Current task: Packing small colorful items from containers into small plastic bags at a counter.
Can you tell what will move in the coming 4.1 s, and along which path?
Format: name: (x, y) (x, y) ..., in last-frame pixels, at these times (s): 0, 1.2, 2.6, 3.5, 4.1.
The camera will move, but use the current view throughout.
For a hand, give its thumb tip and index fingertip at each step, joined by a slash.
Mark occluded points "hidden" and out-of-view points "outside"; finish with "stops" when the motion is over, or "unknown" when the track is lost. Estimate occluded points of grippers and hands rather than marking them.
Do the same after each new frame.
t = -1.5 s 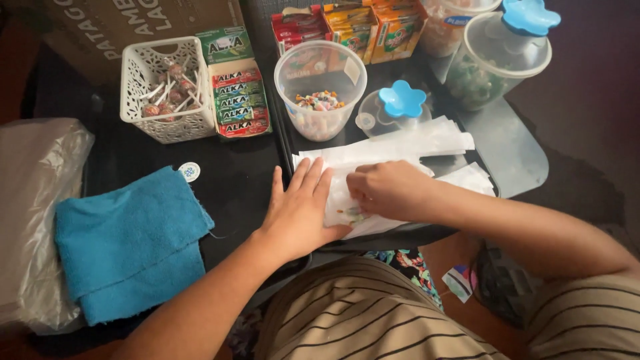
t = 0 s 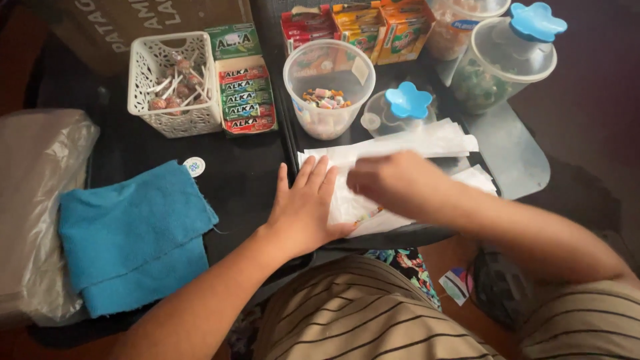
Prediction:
clear lid with blue flower knob: (401, 109) (401, 109) (404, 111) (402, 43) (328, 65)
small white plastic bag: (372, 180) (373, 189) (382, 193) stops
right hand: (358, 187)/(359, 185) (390, 219)/(383, 209) (405, 129)/(409, 86) (401, 49)/(420, 20) (331, 80)/(322, 46)

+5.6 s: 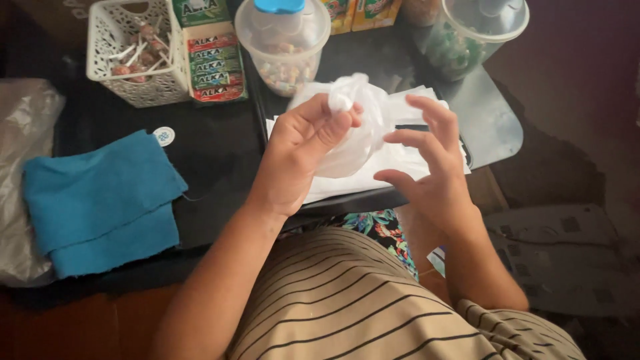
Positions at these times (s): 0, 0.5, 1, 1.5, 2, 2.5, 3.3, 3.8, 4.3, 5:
small white plastic bag: (352, 125) (347, 129) (339, 112) (311, 122) (339, 130) (359, 138) (425, 173) (406, 163) (385, 92) (339, 121)
left hand: (350, 112)/(356, 124) (296, 104)/(323, 130) (212, 88)/(221, 127) (178, 78)/(199, 119) (221, 90)/(285, 77) (270, 98)/(268, 55) (301, 170)/(287, 181) (294, 160)/(278, 155) (266, 104)/(253, 71) (337, 153)/(327, 91)
right hand: (374, 170)/(391, 136) (369, 167)/(389, 137) (417, 138)/(411, 150) (382, 152)/(388, 155) (403, 153)/(406, 157) (434, 141)/(418, 147) (567, 104)/(520, 122) (545, 124)/(498, 136) (473, 85)/(448, 72) (420, 137)/(386, 146)

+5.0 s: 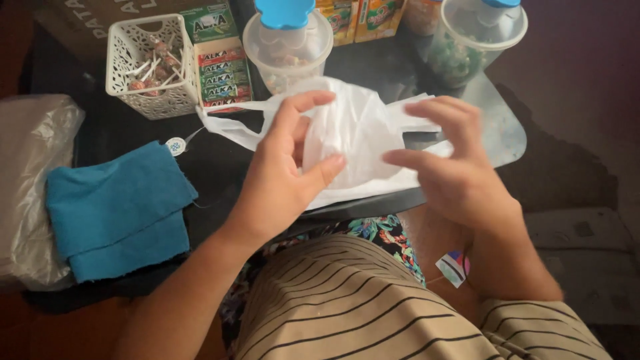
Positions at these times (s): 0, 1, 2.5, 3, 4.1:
small white plastic bag: (345, 130) (370, 137) (393, 170) (370, 138) (435, 69)
left hand: (343, 161)/(333, 103) (287, 120)/(296, 110) (292, 163)/(235, 173) (268, 134)/(269, 136) unknown
right hand: (423, 145)/(391, 154) (445, 130)/(455, 141) (481, 97)/(461, 108) (426, 99)/(446, 49) (531, 31)/(512, 26)

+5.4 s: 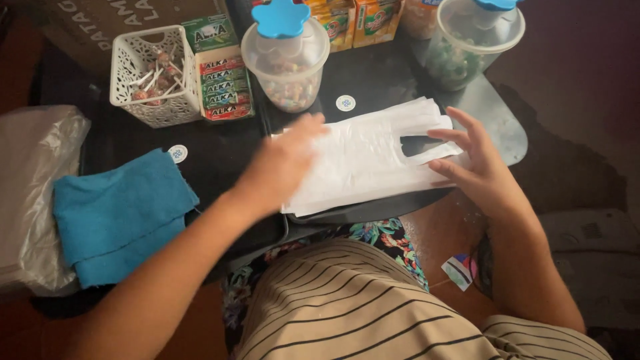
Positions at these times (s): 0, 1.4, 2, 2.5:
left hand: (306, 155)/(324, 128) (335, 204)/(309, 147) (269, 158)/(285, 117) (287, 136)/(291, 130)
right hand: (434, 165)/(447, 112) (381, 172)/(384, 119) (413, 133)/(396, 108) (402, 140)/(378, 108)

